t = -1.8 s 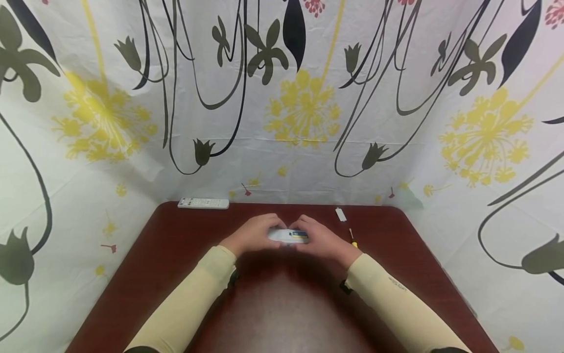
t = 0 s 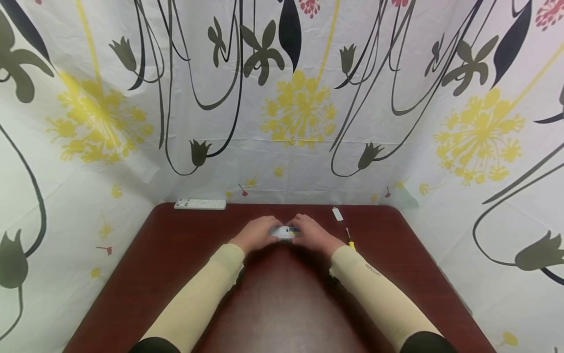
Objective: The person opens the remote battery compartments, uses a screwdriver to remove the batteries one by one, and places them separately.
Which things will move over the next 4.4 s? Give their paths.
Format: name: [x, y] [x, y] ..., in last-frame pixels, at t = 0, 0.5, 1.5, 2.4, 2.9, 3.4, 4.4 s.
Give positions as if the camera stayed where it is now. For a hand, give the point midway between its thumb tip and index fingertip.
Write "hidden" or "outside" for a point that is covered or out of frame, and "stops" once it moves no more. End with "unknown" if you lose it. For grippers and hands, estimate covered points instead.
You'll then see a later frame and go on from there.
right hand: [293, 233] [292, 236] [292, 237] [298, 236] [302, 237] [314, 236] [336, 234]

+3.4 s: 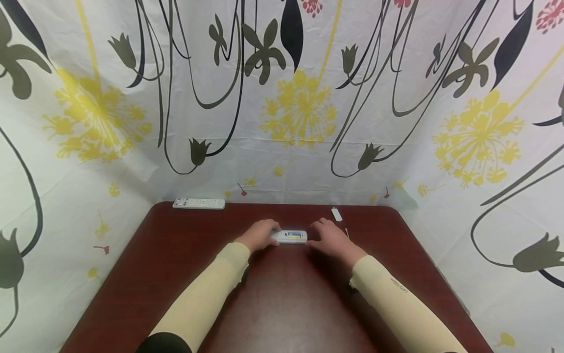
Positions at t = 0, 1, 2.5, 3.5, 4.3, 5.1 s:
right hand: [314, 236] [336, 234] [356, 241] [352, 247] stops

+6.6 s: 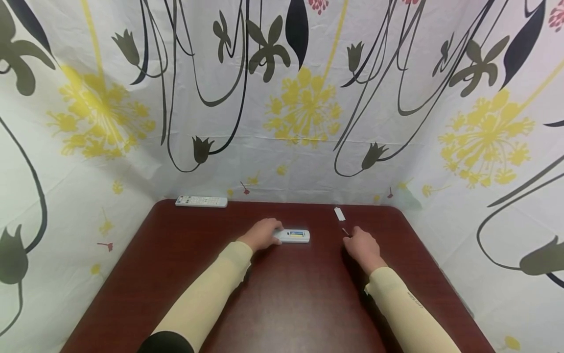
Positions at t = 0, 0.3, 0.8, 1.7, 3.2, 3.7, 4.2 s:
yellow-handled screwdriver: [352, 239] [351, 237] [346, 235] [328, 235] [318, 233] [311, 227] [305, 226]
right hand: [355, 239] [355, 237] [351, 234] [329, 235] [321, 239] [314, 229] [313, 229]

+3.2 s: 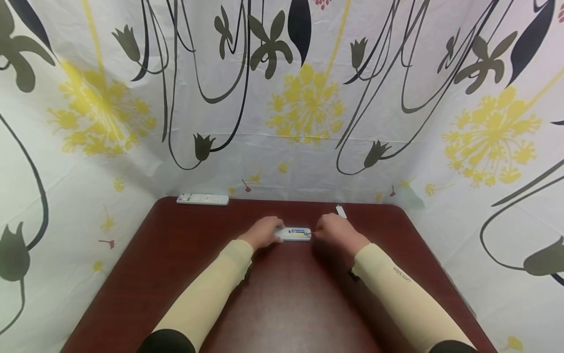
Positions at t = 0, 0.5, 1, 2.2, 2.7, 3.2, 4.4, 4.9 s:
yellow-handled screwdriver: [320, 231] [313, 226] [306, 224] [322, 209] [321, 219] [317, 231] stops
yellow battery: [299, 234] [299, 234] [299, 233] [285, 201] stops
right hand: [322, 237] [316, 227] [315, 228] [322, 215] [322, 223] [318, 234] [317, 228] [321, 230]

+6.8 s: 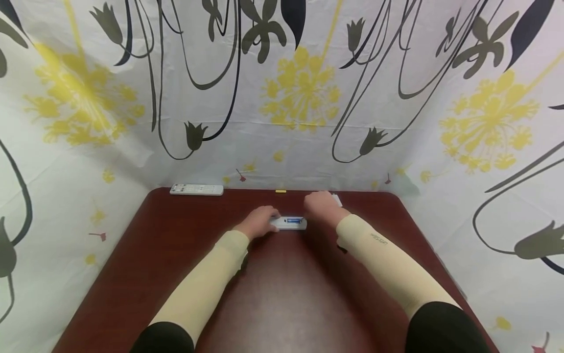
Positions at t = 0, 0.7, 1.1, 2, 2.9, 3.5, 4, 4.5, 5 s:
yellow-handled screwdriver: [309, 213] [311, 216] [310, 200] [305, 206] [313, 209] [326, 211] [334, 212] [339, 215] [345, 218]
blue battery: [293, 221] [293, 221] [300, 209] [311, 193] stops
right hand: [314, 216] [316, 218] [311, 204] [306, 208] [314, 212] [329, 214] [338, 214] [342, 214] [349, 215]

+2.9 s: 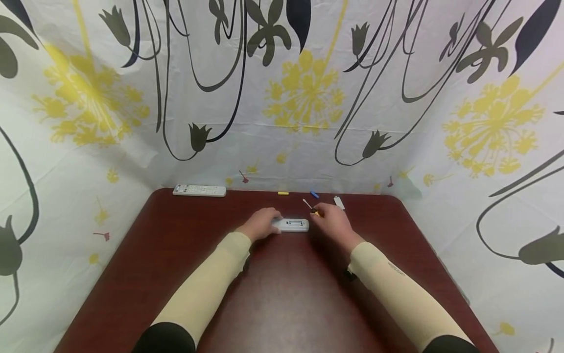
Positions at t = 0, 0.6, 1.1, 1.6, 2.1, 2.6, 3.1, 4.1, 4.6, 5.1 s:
yellow-handled screwdriver: [316, 211] [328, 213] [337, 214] [342, 217] [348, 220] [353, 221] [354, 221] [350, 228] [350, 232] [349, 233]
right hand: [316, 214] [332, 216] [340, 217] [345, 217] [351, 217] [357, 217] [358, 217] [354, 226] [353, 231] [352, 234]

